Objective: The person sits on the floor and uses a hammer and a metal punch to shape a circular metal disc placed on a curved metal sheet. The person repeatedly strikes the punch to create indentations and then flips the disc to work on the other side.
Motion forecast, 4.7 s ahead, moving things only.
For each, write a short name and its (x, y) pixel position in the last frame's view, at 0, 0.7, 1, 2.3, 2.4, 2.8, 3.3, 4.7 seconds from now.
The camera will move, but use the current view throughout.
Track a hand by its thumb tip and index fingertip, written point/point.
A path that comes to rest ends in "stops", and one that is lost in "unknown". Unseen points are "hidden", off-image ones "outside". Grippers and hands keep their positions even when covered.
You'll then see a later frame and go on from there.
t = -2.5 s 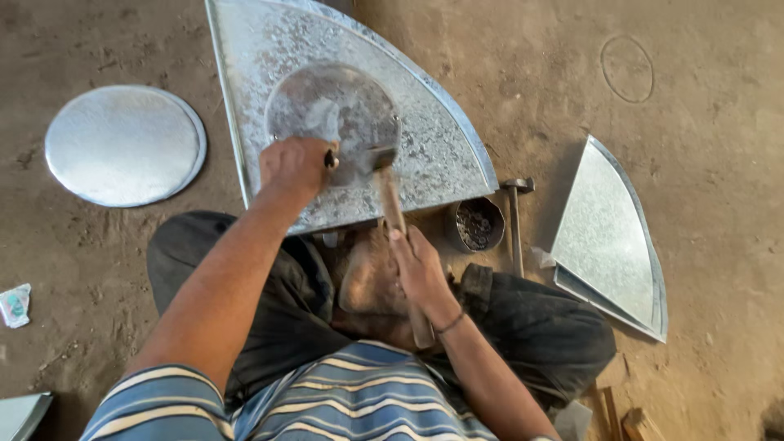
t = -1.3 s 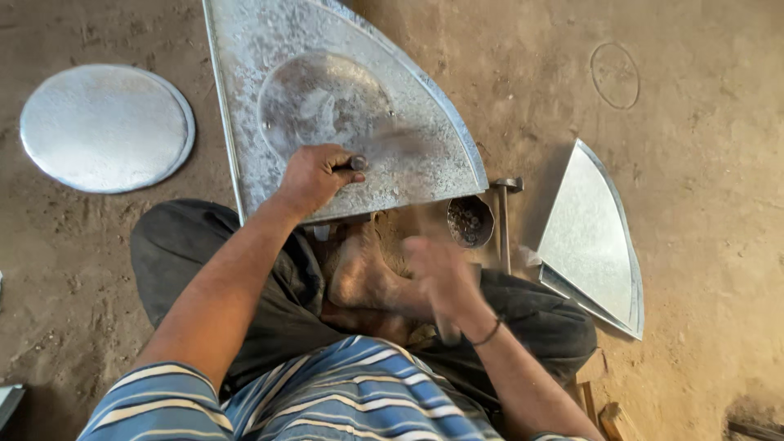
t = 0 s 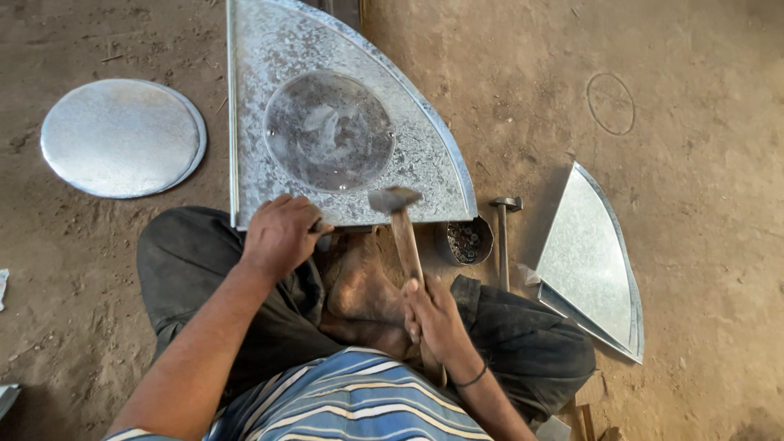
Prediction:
wooden-handled hammer: (404, 239) (377, 226) (386, 220) (373, 230) (409, 223) hidden hidden (379, 226)
left hand: (330, 229)/(314, 223) (317, 233)/(313, 226) (319, 233)/(327, 214) (320, 236)/(323, 224) (320, 236)/(325, 225) (321, 240)/(324, 226) (317, 238)/(321, 228) (314, 241)/(318, 230)
right hand: (412, 283)/(410, 301) (383, 261)/(379, 277) (389, 252)/(387, 268) (380, 265)/(381, 286) (411, 259)/(403, 282) (411, 254)/(404, 276) (415, 253)/(398, 261) (392, 263)/(388, 292)

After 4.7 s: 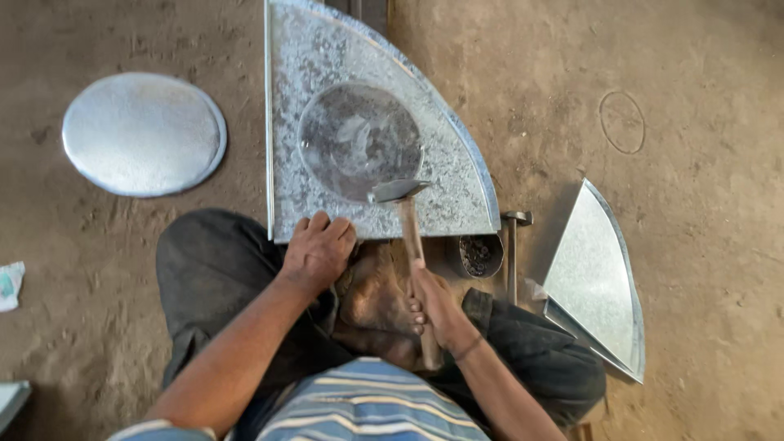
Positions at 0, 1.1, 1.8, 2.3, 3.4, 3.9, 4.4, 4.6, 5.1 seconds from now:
wooden-handled hammer: (409, 229) (395, 236) (417, 228) (418, 215) (438, 221) (438, 242) (426, 231) (503, 204) (411, 214)
metal punch: hidden hidden hidden hidden hidden (357, 160) (374, 182) (371, 157) (354, 138)
quarter-circle metal sheet with riveted disc: (361, 141) (362, 137) (364, 137) (365, 136) (369, 133) (385, 127) stops
left hand: (347, 241)/(351, 230) (345, 244)/(352, 235) (343, 245)/(350, 232) (344, 244)/(350, 231) (342, 239)/(354, 222) (375, 164)/(372, 164) (389, 187)/(391, 170) (390, 164)/(380, 163) (372, 132)/(374, 130)
right hand: (421, 267)/(415, 295) (407, 277)/(420, 294) (434, 261)/(428, 283) (425, 260)/(434, 279) (439, 256)/(424, 279) (433, 294)/(431, 307) (432, 269)/(432, 289) (513, 276)/(484, 285) (420, 265)/(420, 280)

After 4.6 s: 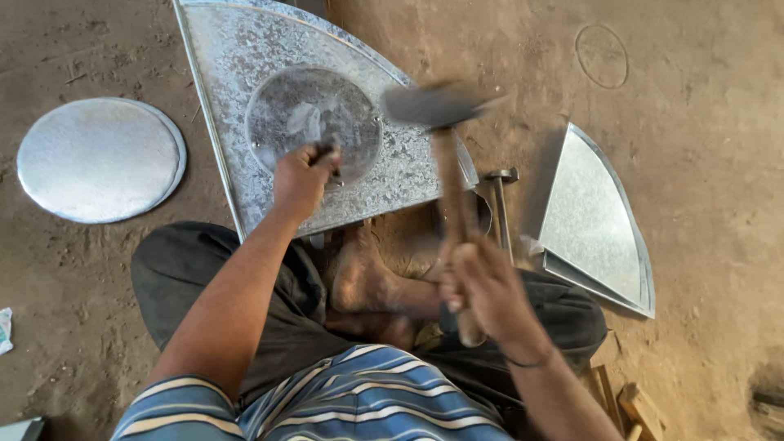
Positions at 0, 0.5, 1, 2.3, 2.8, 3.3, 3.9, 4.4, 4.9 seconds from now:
wooden-handled hammer: (451, 178) (372, 203) (404, 197) (430, 209) (411, 200) (386, 210) (399, 215) (379, 213) (502, 270)
metal punch: (323, 153) (299, 138) (299, 140) (343, 175) (334, 161) (296, 140) (287, 136) (318, 145) (341, 141)
left hand: (344, 157)/(335, 158) (315, 128)/(318, 126) (316, 138)/(317, 138) (351, 188)/(346, 173) (341, 169)/(337, 163) (311, 140)/(315, 141) (301, 131)/(307, 134) (343, 152)/(322, 148) (354, 167)/(334, 137)
right hand: (471, 248)/(448, 262) (390, 253)/(395, 267) (409, 238)/(410, 261) (435, 245)/(428, 264) (425, 247)/(427, 271) (404, 250)/(418, 260) (406, 248)/(408, 260) (394, 262)/(401, 274) (440, 296)/(445, 296)

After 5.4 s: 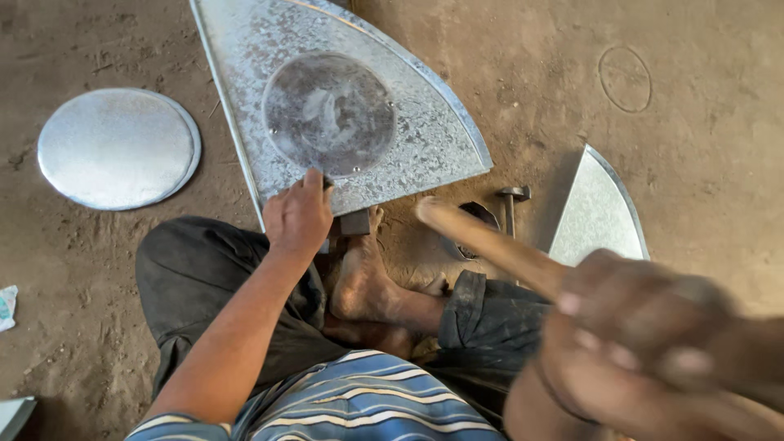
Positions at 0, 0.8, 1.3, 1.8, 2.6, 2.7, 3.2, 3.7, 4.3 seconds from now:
wooden-handled hammer: (545, 276) (439, 272) (407, 287) stops
metal punch: (326, 184) (340, 243) (361, 227) (381, 211) (208, 140) (209, 169) (243, 233) hidden hidden
quarter-circle metal sheet with riveted disc: (332, 114) (368, 148) (399, 159) (403, 139) (354, 132) (349, 133) (323, 132) (326, 130) (316, 129)
left hand: (331, 191)/(315, 189) (364, 225)/(349, 225) (347, 207)/(334, 200) (389, 221)/(368, 212) (236, 128)/(231, 129) (237, 155)/(229, 148) (262, 229)/(262, 226) (303, 244)/(304, 195) (280, 216)/(311, 180)
right hand: (690, 388)/(656, 354) (413, 270)/(421, 279) (435, 277)/(433, 275) (485, 231)/(482, 231) (467, 223)/(468, 226) (464, 215)/(475, 215) (466, 221)/(466, 221) (413, 265)/(411, 259) (359, 294)/(359, 286)

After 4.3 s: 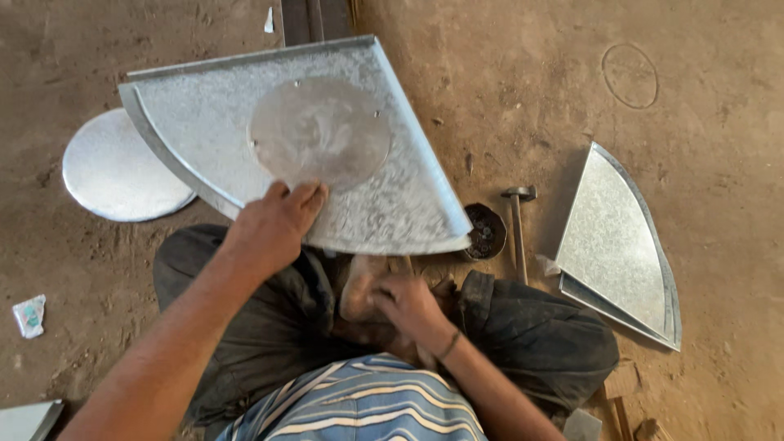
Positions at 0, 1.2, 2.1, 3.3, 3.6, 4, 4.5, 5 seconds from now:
quarter-circle metal sheet with riveted disc: (318, 137) (330, 103) (338, 108) (349, 108) (347, 108) (344, 109) (336, 109) (332, 137)
left hand: (291, 224)/(320, 188) (304, 171)/(339, 137) (299, 183)/(340, 144) (308, 196)/(344, 151) (309, 192)/(346, 152) (309, 188)/(345, 151) (313, 178)/(346, 144) (313, 229)/(339, 187)
right hand: (371, 299)/(371, 291) (347, 195)/(350, 189) (422, 285)/(416, 282) (486, 221)/(482, 223) (511, 217)/(509, 210) (487, 229)/(487, 223) (344, 189)/(353, 182) (414, 250)/(400, 246)

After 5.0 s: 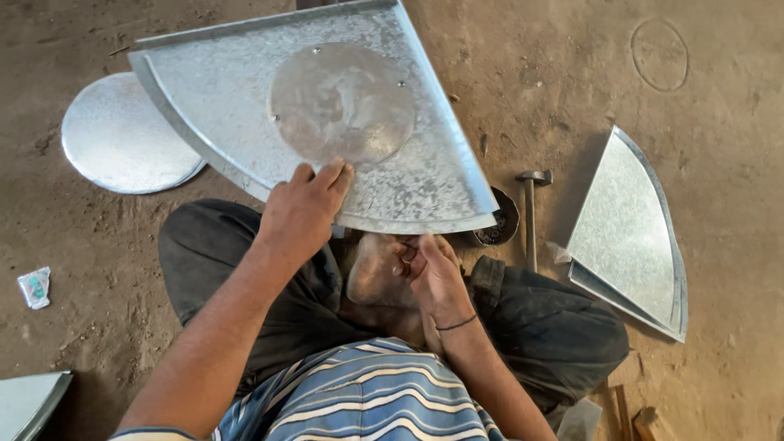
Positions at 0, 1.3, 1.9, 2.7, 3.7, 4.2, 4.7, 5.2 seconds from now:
wooden-handled hammer: hidden (428, 295) (524, 267) (410, 204) (426, 240) (433, 242) (440, 244) (416, 246)
left hand: (317, 207)/(346, 164) (310, 214)/(336, 177) (315, 211)/(344, 173) (315, 212)/(337, 177) (350, 192)/(332, 165) unknown
right hand: (422, 233)/(407, 227) (414, 275)/(431, 267) (511, 280)/(514, 265) (413, 243)/(404, 260) (411, 289)/(414, 293) unknown

